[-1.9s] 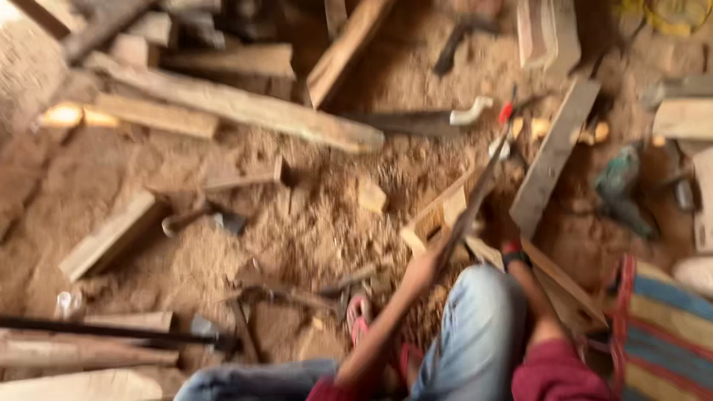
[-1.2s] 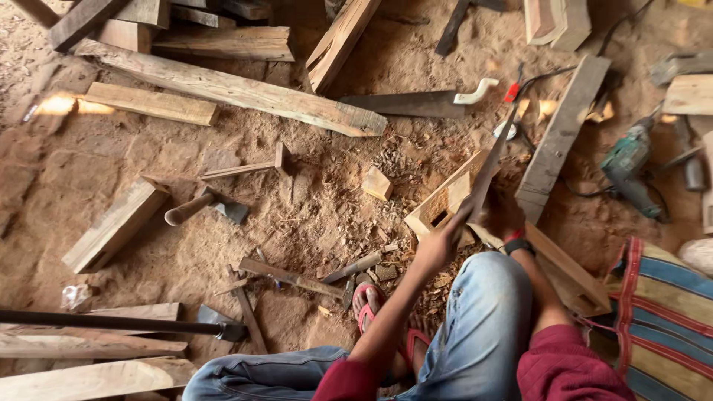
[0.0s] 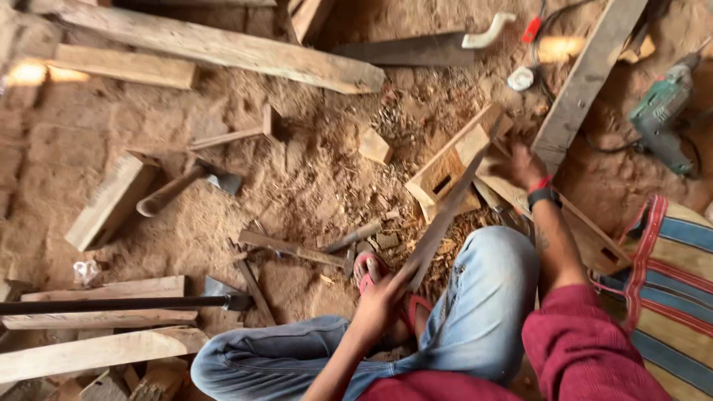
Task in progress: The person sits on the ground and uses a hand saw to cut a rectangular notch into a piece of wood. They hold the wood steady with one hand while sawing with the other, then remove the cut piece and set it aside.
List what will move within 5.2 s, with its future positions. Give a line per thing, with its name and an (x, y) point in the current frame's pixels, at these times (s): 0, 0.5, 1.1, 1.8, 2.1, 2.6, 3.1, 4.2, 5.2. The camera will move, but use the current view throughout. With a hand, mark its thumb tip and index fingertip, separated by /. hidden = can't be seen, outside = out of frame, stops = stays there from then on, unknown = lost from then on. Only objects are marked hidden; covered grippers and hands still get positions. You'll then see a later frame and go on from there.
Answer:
hand saw with tapered blade: (437, 228) (439, 224) (417, 238) (417, 229) (423, 233) (423, 236) (421, 238) stops
wooden beam with mortise slot: (551, 212) (552, 202) (555, 215) (542, 224) (542, 224) (542, 224) (542, 224) (542, 224) (556, 212)
left hand: (405, 291)/(416, 264) (404, 287)/(416, 257) (391, 279)/(391, 256) (394, 270)/(391, 249) (396, 275)/(395, 252) (392, 278)/(395, 255) (393, 281)/(395, 257) (395, 288)/(396, 263) (391, 293)/(388, 261)
right hand: (476, 164)/(494, 127) (480, 163)/(496, 128) (474, 177)/(510, 127) (530, 229)/(534, 183) (503, 282)/(549, 229) (505, 308)/(548, 263) (520, 311)/(548, 261) (515, 315)/(548, 265) (494, 175)/(508, 133)

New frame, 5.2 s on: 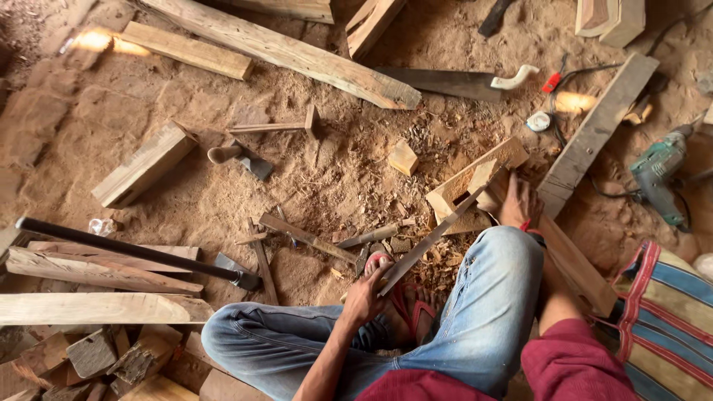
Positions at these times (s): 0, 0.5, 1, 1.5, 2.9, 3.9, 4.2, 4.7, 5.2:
hand saw with tapered blade: (421, 247) (448, 249) (456, 241) (523, 157) (521, 156) (437, 255) (524, 155) (440, 237) (448, 250)
left hand: (388, 292)/(390, 262) (405, 321)/(417, 280) (417, 313)/(427, 273) (492, 200)/(506, 170) (491, 202)/(499, 175) (390, 315)/(403, 288) (492, 198)/(502, 177) (391, 305)/(405, 278) (408, 330)/(415, 293)
right hand: (497, 198)/(514, 162) (478, 202)/(508, 150) (484, 199)/(515, 157) (489, 199)/(519, 170) (489, 193)/(525, 160) (492, 199)/(521, 168) (491, 192)/(518, 160) (497, 196)/(528, 155) (486, 204)/(511, 166)

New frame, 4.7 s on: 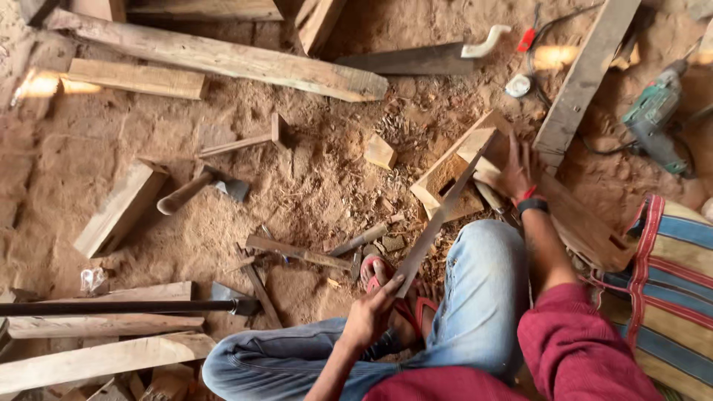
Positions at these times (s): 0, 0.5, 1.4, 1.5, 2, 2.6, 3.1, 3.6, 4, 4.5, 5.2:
hand saw with tapered blade: (430, 231) (438, 246) (459, 198) (467, 185) (466, 194) (495, 141) (468, 188) (435, 258) (495, 140) (477, 176) (489, 157)
wooden beam with mortise slot: (548, 203) (540, 212) (539, 218) (538, 215) (538, 214) (538, 213) (541, 211) stops
left hand: (391, 309)/(400, 280) (410, 335)/(410, 297) (439, 253)/(441, 222) (443, 243)/(445, 214) (441, 259)/(448, 226) (472, 193)/(479, 165) (446, 251)/(451, 220) (403, 338)/(409, 303) (471, 198)/(478, 166) (453, 231)/(467, 200) (466, 217)/(472, 187)
right hand: (486, 173)/(512, 125) (475, 184)/(496, 139) (462, 185)/(496, 144) (462, 185)/(495, 144) (467, 182)/(495, 146) (467, 175)/(491, 142) (470, 177)/(503, 137) (470, 176)/(493, 132) (473, 171)/(491, 147) (473, 170)/(502, 142) (484, 171)/(503, 143)

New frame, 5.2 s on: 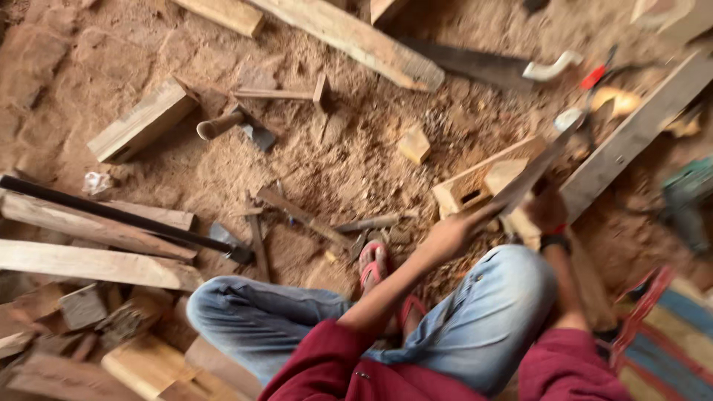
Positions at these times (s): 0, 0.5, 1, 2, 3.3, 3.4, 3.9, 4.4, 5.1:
hand saw with tapered blade: (526, 180) (453, 264) (485, 225) (493, 210) (468, 231) (508, 191) (457, 261) (473, 236) (454, 243)
left hand: (483, 232)/(499, 205) (402, 323)/(416, 296) (438, 279)/(458, 250) (445, 264)/(464, 235) (423, 291)/(439, 259) (472, 235)/(487, 208) (402, 326)/(420, 296) (431, 289)/(446, 260) (411, 296)/(427, 268)

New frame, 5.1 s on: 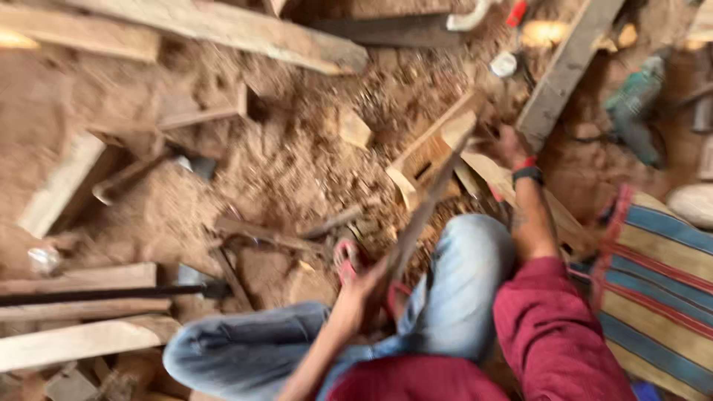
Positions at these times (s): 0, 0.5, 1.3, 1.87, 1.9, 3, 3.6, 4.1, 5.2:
hand saw with tapered blade: (419, 217) (480, 123) (415, 242) (414, 206) (422, 192) (423, 177) (469, 126) (415, 212) (417, 193)
left hand: (391, 281)/(398, 250) (443, 184)/(456, 151) (364, 320)/(374, 292) (382, 266)/(387, 240) (393, 247)/(400, 222) (418, 205)/(419, 180) (450, 173)/(453, 145) (383, 270)/(393, 244) (387, 248)/(395, 222)
right hand: (464, 151)/(482, 119) (461, 153)/(483, 123) (456, 149)/(487, 117) (442, 160)/(482, 124) (443, 159)/(483, 124) (439, 162)/(482, 127) (448, 162)/(482, 125) (452, 162)/(481, 119) (456, 165)/(476, 128)

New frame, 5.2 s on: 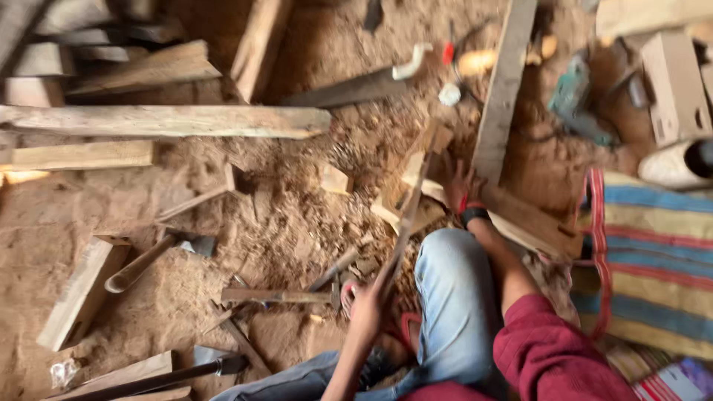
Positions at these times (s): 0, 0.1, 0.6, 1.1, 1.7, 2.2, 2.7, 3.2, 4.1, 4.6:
hand saw with tapered blade: (405, 223) (397, 254) (420, 181) (423, 178) (399, 240) (394, 263) (421, 183) (389, 269) (403, 226) (426, 150)
left hand: (392, 282)/(392, 254) (377, 322)/(380, 294) (413, 224)/(412, 195) (409, 223)/(415, 193) (387, 296)/(390, 266) (371, 345)/(374, 314) (411, 235)/(410, 208) (373, 359)/(371, 326) (392, 289)/(391, 259) (415, 204)/(411, 176)
right hand: (437, 189)/(444, 152) (432, 187)/(444, 148) (439, 181)/(446, 148) (430, 183)/(445, 147) (440, 185)/(441, 148) (436, 192)/(444, 149) (442, 186)/(445, 151) (432, 184)/(436, 150) (423, 192)/(436, 149) (419, 187)/(438, 147)

